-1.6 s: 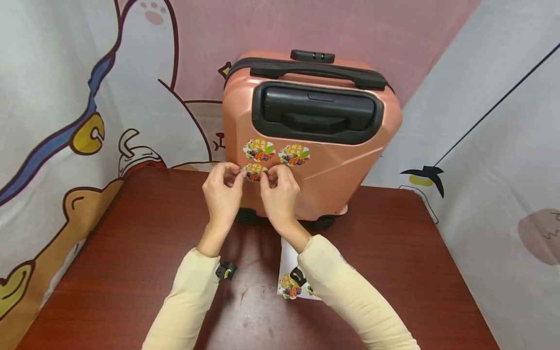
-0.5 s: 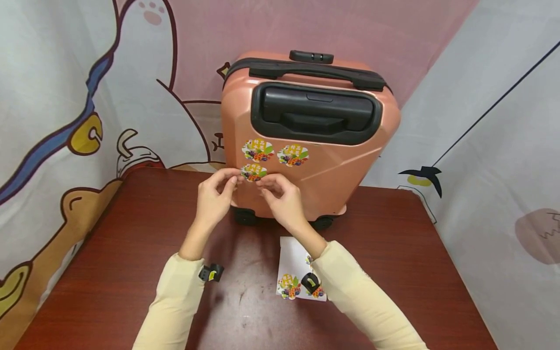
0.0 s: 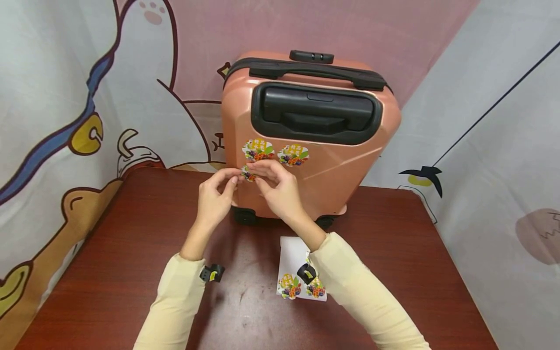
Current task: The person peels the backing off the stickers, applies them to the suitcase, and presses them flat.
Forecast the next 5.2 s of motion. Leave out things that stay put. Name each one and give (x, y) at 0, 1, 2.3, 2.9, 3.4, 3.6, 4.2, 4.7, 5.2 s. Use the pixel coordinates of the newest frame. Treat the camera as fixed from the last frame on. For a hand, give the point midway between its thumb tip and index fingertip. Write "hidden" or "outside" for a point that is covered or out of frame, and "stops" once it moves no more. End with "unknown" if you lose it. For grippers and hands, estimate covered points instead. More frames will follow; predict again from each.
right hand: (259, 173) (258, 179) (256, 178) (260, 178) (264, 187) (266, 179) (274, 183) (277, 182) (275, 176)

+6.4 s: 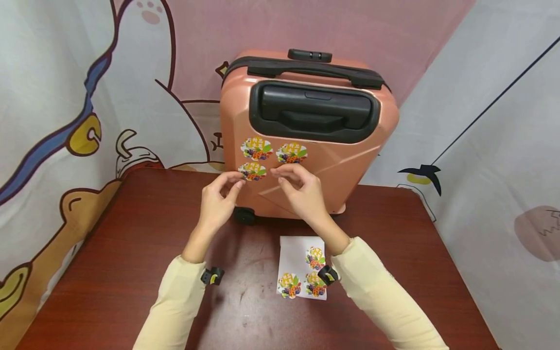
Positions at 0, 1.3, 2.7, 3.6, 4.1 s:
left hand: (248, 180) (277, 229) (286, 248) stops
right hand: (282, 175) (313, 214) (332, 253) (331, 250) (330, 246)

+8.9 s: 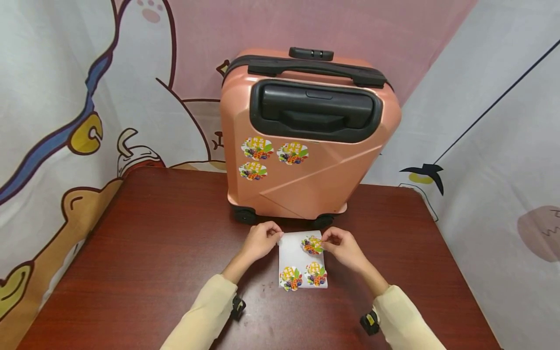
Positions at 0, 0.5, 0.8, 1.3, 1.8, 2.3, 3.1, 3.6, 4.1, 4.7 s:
colorful fruit sticker: (312, 245) (299, 248) (296, 249) (294, 244) (294, 234) (294, 231) (293, 226) (289, 216) (287, 210) (288, 202)
left hand: (288, 235) (297, 239) (296, 241) (293, 238) (291, 232) (290, 230) (289, 224) (284, 214) (284, 210) (286, 200)
right hand: (328, 245) (315, 245) (311, 245) (311, 240) (312, 238) (314, 233) (311, 227) (308, 218) (304, 211) (303, 205)

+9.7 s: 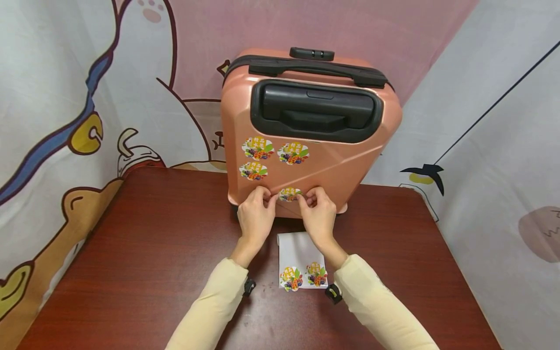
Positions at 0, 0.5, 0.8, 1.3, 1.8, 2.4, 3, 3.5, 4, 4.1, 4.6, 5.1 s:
right hand: (310, 196) (315, 197) (307, 200) (301, 202) (294, 201) (293, 197) (294, 205) (294, 205) (295, 198) (295, 199) (298, 202) (300, 207)

